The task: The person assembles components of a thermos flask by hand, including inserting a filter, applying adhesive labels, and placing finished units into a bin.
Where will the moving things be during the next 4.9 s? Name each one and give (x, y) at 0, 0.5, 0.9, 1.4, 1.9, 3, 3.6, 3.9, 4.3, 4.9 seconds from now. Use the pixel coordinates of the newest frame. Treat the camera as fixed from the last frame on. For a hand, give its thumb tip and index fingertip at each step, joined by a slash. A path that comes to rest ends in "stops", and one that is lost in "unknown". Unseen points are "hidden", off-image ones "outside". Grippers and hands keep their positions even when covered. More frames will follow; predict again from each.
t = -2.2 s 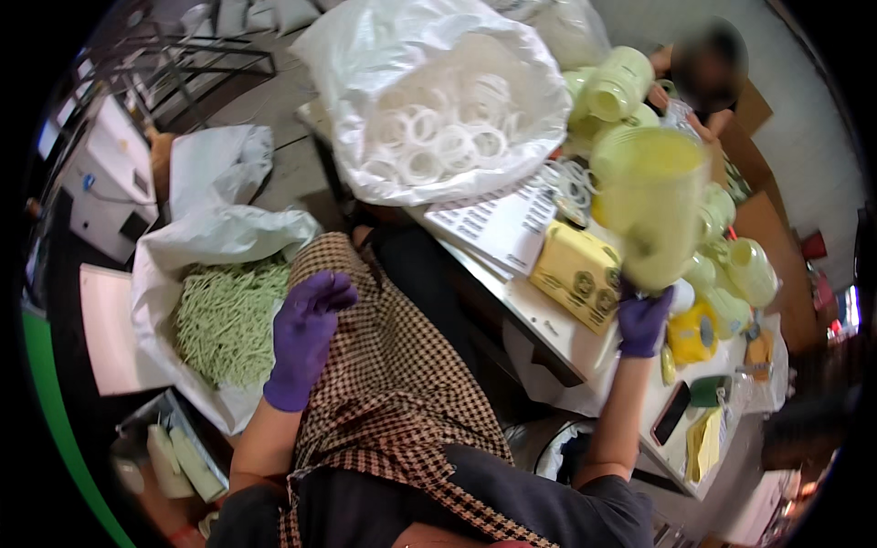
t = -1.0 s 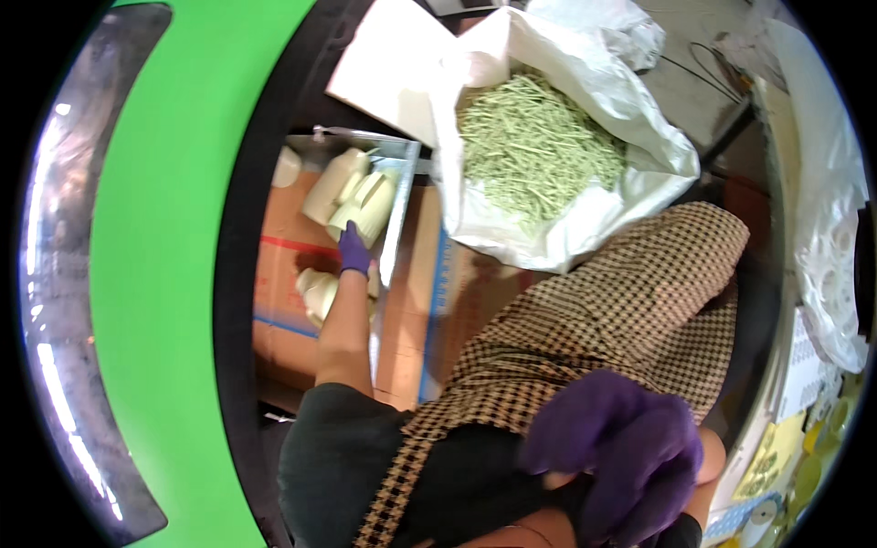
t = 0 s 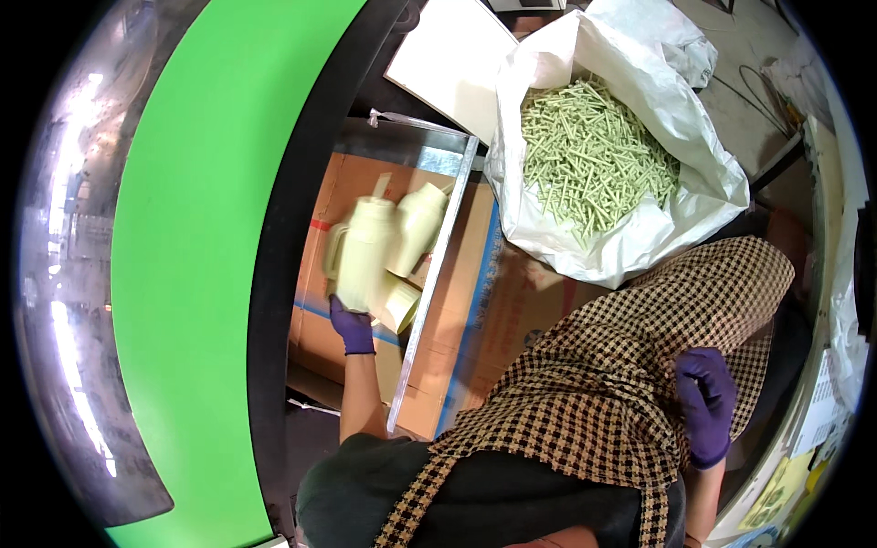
pale green flask shell: (363, 253) (631, 305) (674, 292) (660, 280) (615, 148) (677, 261) (669, 261) (670, 265) (701, 284) (734, 348)
translucent white ring: hidden hidden hidden hidden (816, 431) (712, 346) hidden hidden hidden hidden
left hand: (335, 290)/(342, 277) (585, 230)/(589, 222) (660, 344)/(692, 254) (668, 335)/(689, 286) (609, 166)/(522, 63) (675, 314)/(670, 204) (684, 337)/(713, 248) (685, 344)/(721, 269) (688, 335)/(726, 273) (652, 397)/(662, 417)
right hand: (681, 386)/(678, 365) (651, 378)/(722, 303) (658, 364)/(724, 297) (638, 344)/(647, 329) (811, 423)/(823, 411) (689, 365)/(703, 363) (687, 324)/(686, 308) (685, 327)/(686, 311) (667, 329)/(681, 312) (704, 546)/outside

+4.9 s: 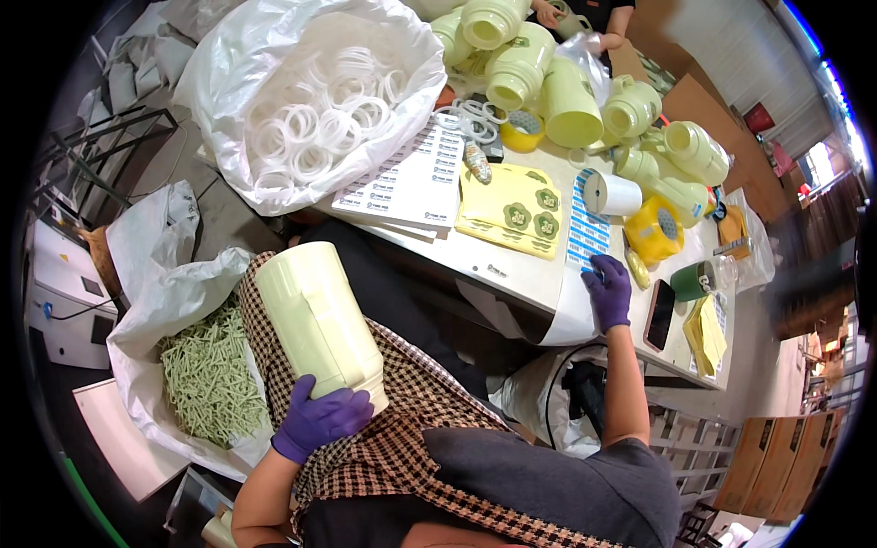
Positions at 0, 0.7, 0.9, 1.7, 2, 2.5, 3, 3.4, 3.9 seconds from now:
pale green flask shell: (321, 326) (318, 324) (325, 325) (322, 325) (255, 365) (319, 346) (315, 345) (324, 344) (322, 335)
blue barcode sticker: hidden hidden (588, 272) (315, 264) hidden hidden hidden hidden hidden
left hand: (357, 413)/(369, 409) (358, 407)/(369, 401) (354, 402)/(367, 392) (367, 410)/(386, 405) (282, 396)/(247, 345) (296, 281)/(262, 241) (371, 422)/(280, 355) (367, 425)/(289, 351) (340, 404)/(283, 355)
right hand: (586, 276)/(593, 261) (586, 272)/(593, 264) (587, 274)/(593, 270) (314, 265)/(321, 253) (351, 235)/(340, 189) (391, 381)/(353, 344) (369, 384)/(338, 363) (382, 377)/(347, 359) (410, 380)/(376, 344)

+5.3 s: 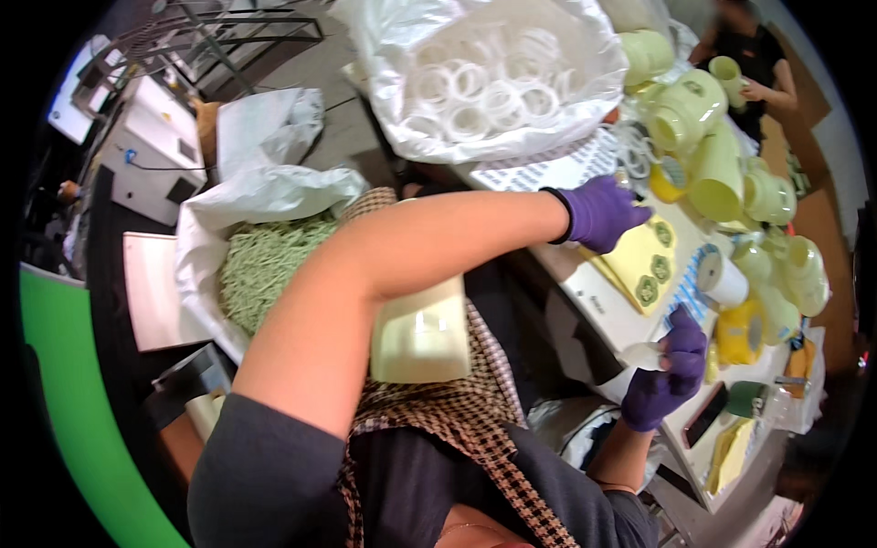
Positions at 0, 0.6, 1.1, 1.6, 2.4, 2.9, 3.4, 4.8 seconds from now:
pale green flask shell: (419, 308) (376, 322) (370, 325) (403, 321) (414, 302) (414, 302) (414, 302) (448, 327)
green flower-shaped sticker: (641, 356) (419, 336) (410, 335) hidden hidden hidden hidden hidden
small printed logo label: hidden hidden hidden hidden hidden (589, 212) (573, 205) (467, 325)
left hand: (607, 229)/(634, 210) (352, 229)/(366, 226) (348, 236)/(354, 235) (404, 223)/(392, 222) (485, 227)/(493, 202) (553, 243)/(554, 238) (421, 180)/(433, 166) (462, 323)/(502, 244)
right hand: (647, 344)/(652, 352) (428, 314)/(423, 312) (412, 327)/(428, 281) (504, 382)/(499, 351) (635, 210)/(634, 180) (594, 218)/(594, 209) (583, 238)/(579, 205) (598, 274)/(625, 226)

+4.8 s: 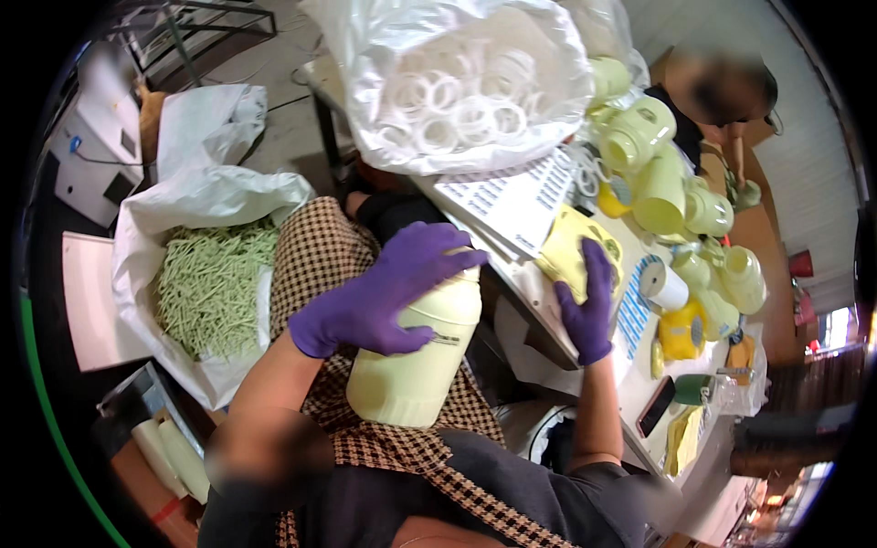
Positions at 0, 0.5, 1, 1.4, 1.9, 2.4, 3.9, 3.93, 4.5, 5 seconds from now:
pale green flask shell: (418, 340) (696, 144) hidden hidden hidden hidden hidden hidden hidden hidden
pale green flask shell: (211, 527) (211, 527) (211, 527) (228, 516) (176, 533) (330, 312) (304, 301) (300, 300) (174, 397) (204, 357)
small printed logo label: (445, 338) (682, 141) hidden hidden hidden hidden hidden hidden hidden hidden
left hand: (439, 336)/(479, 258) (301, 272)/(288, 226) (215, 500)/(207, 500) (252, 526)/(266, 511) (210, 535)/(197, 533) (257, 259)/(276, 241) (235, 276)/(262, 288) (229, 275)/(255, 284) (296, 385)/(193, 322) (306, 370)/(231, 332)
right hand: (554, 285)/(582, 241) (650, 213)/(662, 197) (548, 178)/(548, 154) (476, 211)/(463, 185) (391, 300)/(373, 297) (441, 264)/(487, 200) (438, 316)/(462, 250) (432, 315)/(457, 245) (293, 421)/(201, 350) (307, 387)/(277, 366)

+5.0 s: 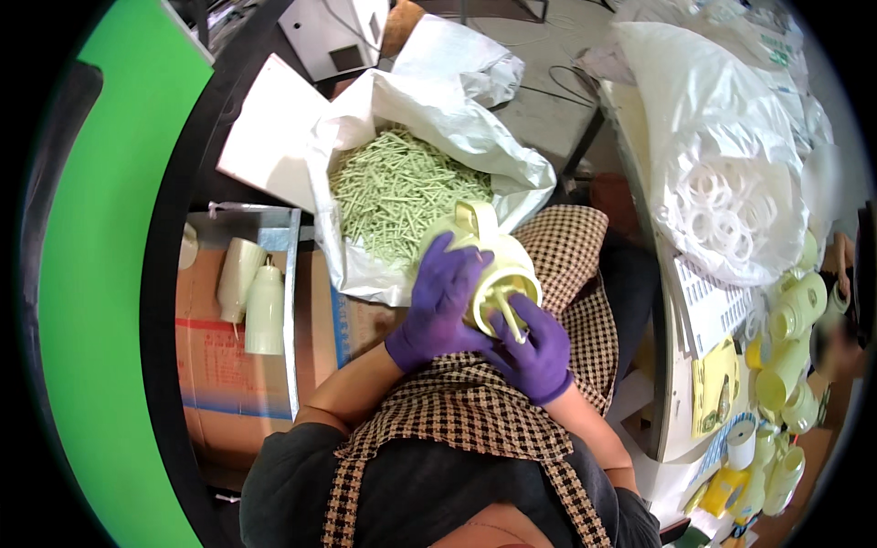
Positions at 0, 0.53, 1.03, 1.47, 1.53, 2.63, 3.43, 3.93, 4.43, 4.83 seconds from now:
pale green flask shell: (482, 267) (501, 235) (365, 160) hidden hidden (488, 257) (490, 259) (515, 251) (585, 281) (565, 293)
translucent white ring: hidden hidden hidden (754, 291) (740, 314) hidden hidden hidden hidden hidden
left hand: (506, 330)/(487, 259) (507, 274)/(511, 211) (357, 159)/(315, 105) unknown
right hand: (486, 342)/(493, 312) (497, 308)/(500, 256) (742, 328)/(749, 329) (743, 312)/(746, 315) (728, 308)/(732, 311) (482, 302)/(479, 292) (497, 312)/(500, 309) (512, 320)/(514, 315) (647, 435)/(663, 424) (674, 474)/(685, 474)

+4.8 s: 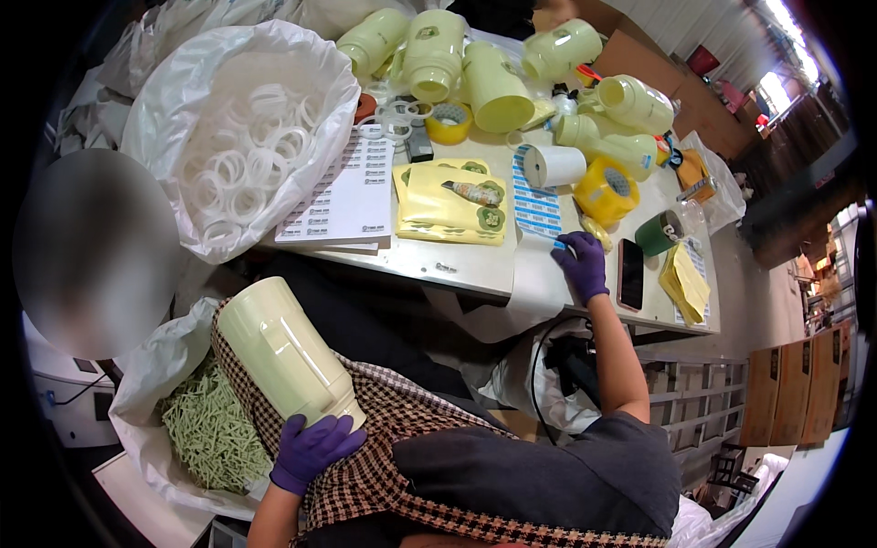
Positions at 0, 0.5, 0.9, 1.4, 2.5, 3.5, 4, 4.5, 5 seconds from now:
pale green flask shell: (290, 356) (306, 356) (309, 354) (241, 394) (271, 365) (271, 365) (271, 365) (290, 407) (281, 416)
blue barcode sticker: (560, 245) (424, 267) (274, 306) hidden hidden hidden hidden hidden hidden
green flower-shaped sticker: hidden hidden hidden hidden hidden hidden (540, 104) (351, 342) (302, 409)
left hand: (341, 437)/(358, 432) (347, 430)/(374, 425) (358, 432)/(381, 429) (248, 447)/(229, 419) (484, 248)/(483, 209) (482, 252)/(470, 208) (469, 252)/(464, 208) (242, 334)/(233, 316) (211, 352)/(217, 334)
right hand: (554, 254)/(561, 241) (431, 266)/(430, 263) (266, 295)/(276, 297) (329, 286)/(329, 252) (519, 212)/(518, 193) (492, 211)/(495, 196) (539, 130)/(540, 116) (382, 356)/(356, 343) (331, 412)/(299, 412)

